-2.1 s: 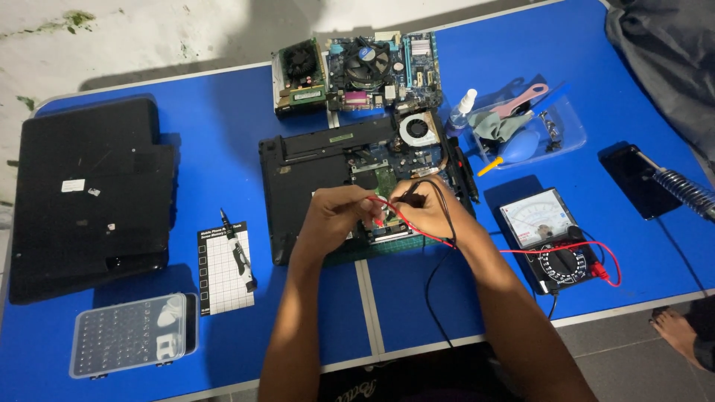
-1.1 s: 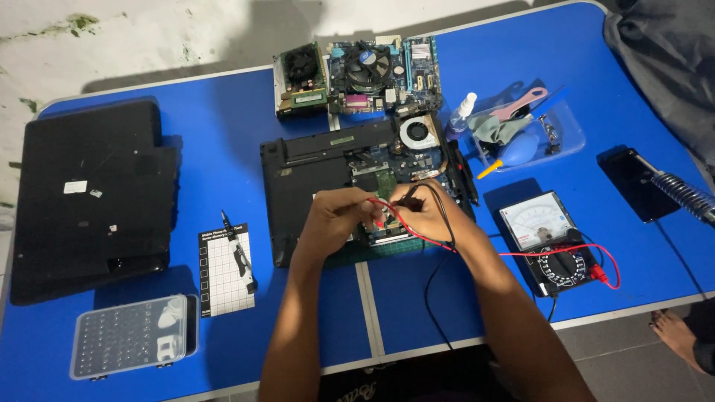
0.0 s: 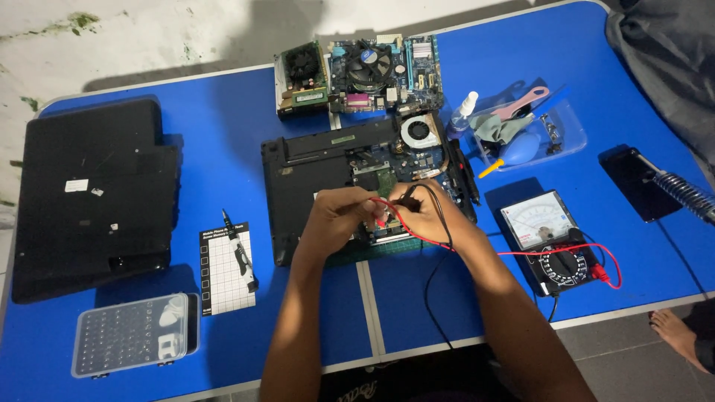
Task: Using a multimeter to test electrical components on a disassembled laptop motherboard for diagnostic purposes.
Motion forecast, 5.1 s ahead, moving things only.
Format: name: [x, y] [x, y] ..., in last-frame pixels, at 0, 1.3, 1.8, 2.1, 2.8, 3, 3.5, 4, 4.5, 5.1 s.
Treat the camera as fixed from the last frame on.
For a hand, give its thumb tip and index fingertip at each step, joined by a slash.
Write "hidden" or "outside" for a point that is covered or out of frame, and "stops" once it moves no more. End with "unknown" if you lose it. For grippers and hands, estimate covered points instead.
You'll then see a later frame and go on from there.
right hand: [395, 211]/[392, 217] [388, 203]/[394, 216] [385, 205]/[396, 218] [386, 203]/[395, 218] [389, 202]/[394, 216] [389, 201]/[396, 218] [385, 201]/[398, 217] stops

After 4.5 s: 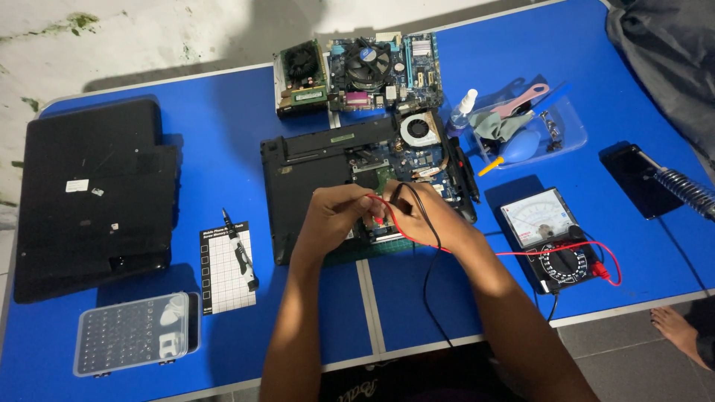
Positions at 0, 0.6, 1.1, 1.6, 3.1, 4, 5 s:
red multimeter probe: [378, 218] [376, 217] [374, 219] [375, 219] [373, 203] [372, 210] [375, 212]
black multimeter probe: [400, 204] [400, 203] [400, 204] [399, 204] [415, 191] [410, 192] [408, 194]
left hand: [373, 197]/[382, 203] [372, 197]/[381, 203] [375, 199]/[381, 205] [373, 197]/[382, 204] [371, 191]/[382, 178] [362, 186]/[369, 182] [364, 185]/[369, 183]
right hand: [384, 199]/[396, 218] [381, 202]/[396, 216] [389, 201]/[398, 217] [387, 201]/[398, 218] [391, 182]/[395, 205] [390, 191]/[395, 206] [390, 192]/[393, 211]

